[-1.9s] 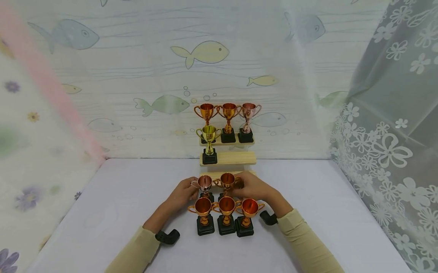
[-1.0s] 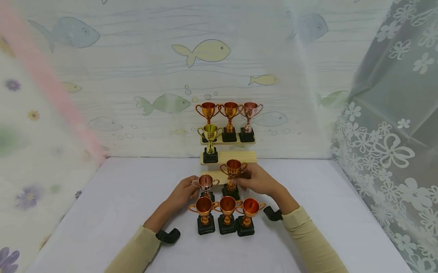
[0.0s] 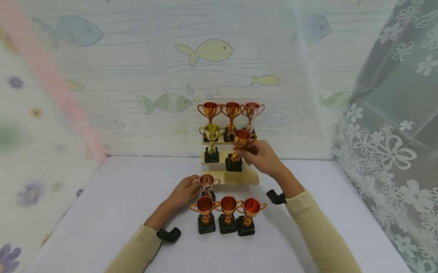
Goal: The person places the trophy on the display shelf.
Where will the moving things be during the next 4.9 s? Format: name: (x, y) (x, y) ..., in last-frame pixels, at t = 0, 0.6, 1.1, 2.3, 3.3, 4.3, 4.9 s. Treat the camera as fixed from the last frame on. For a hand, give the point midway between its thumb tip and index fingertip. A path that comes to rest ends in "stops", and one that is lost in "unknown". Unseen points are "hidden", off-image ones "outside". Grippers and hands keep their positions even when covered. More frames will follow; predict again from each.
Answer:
right hand: (234, 151) (232, 147) (230, 144) (242, 155) (250, 207) (246, 218) (249, 210)

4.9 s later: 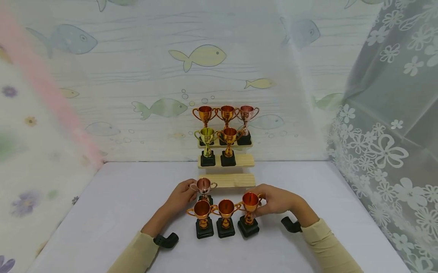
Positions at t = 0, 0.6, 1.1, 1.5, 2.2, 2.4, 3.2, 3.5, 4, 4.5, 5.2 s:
bronze trophy with black base: (249, 214) (254, 201) (253, 185) (255, 164) (253, 147) (251, 147) stops
right hand: (246, 213) (250, 200) (251, 186) (253, 167) (250, 148) (248, 147) (245, 148) (248, 147) (252, 158) (236, 181) (225, 217)

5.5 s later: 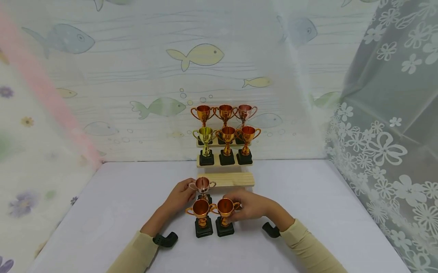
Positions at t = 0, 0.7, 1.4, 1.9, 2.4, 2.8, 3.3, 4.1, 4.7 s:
bronze trophy with black base: (225, 217) (227, 215) (231, 196) (228, 178) (222, 169) (215, 166) (208, 166) stops
right hand: (221, 218) (223, 213) (227, 196) (224, 178) (219, 170) (212, 169) (205, 168) (204, 170) (208, 172)

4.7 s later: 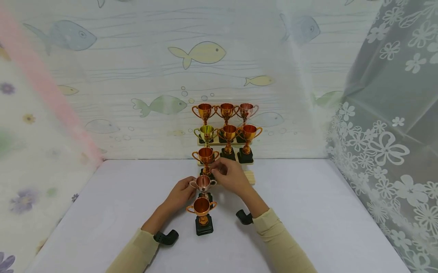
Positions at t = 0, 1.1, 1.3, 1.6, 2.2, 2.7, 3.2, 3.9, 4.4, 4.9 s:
pinkish silver trophy with black base: (204, 192) (204, 192) (204, 192) (206, 192) (217, 186) (224, 177) (226, 171) (228, 166) stops
right hand: (209, 170) (202, 194) (202, 194) (204, 194) (216, 187) (224, 180) (225, 173) (226, 170) (227, 168) (230, 175)

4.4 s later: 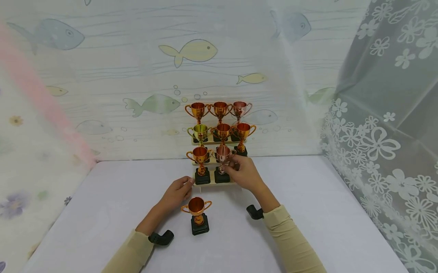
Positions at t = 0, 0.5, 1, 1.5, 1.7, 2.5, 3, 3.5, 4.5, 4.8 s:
bronze trophy with black base: (198, 216) (198, 216) (198, 216) (198, 216) (198, 216) (198, 216) (199, 215) (208, 210) (234, 183) (240, 175)
right hand: (222, 167) (225, 174) (217, 192) (204, 206) (201, 210) (196, 214) (196, 215) (204, 209) (232, 183) (238, 176)

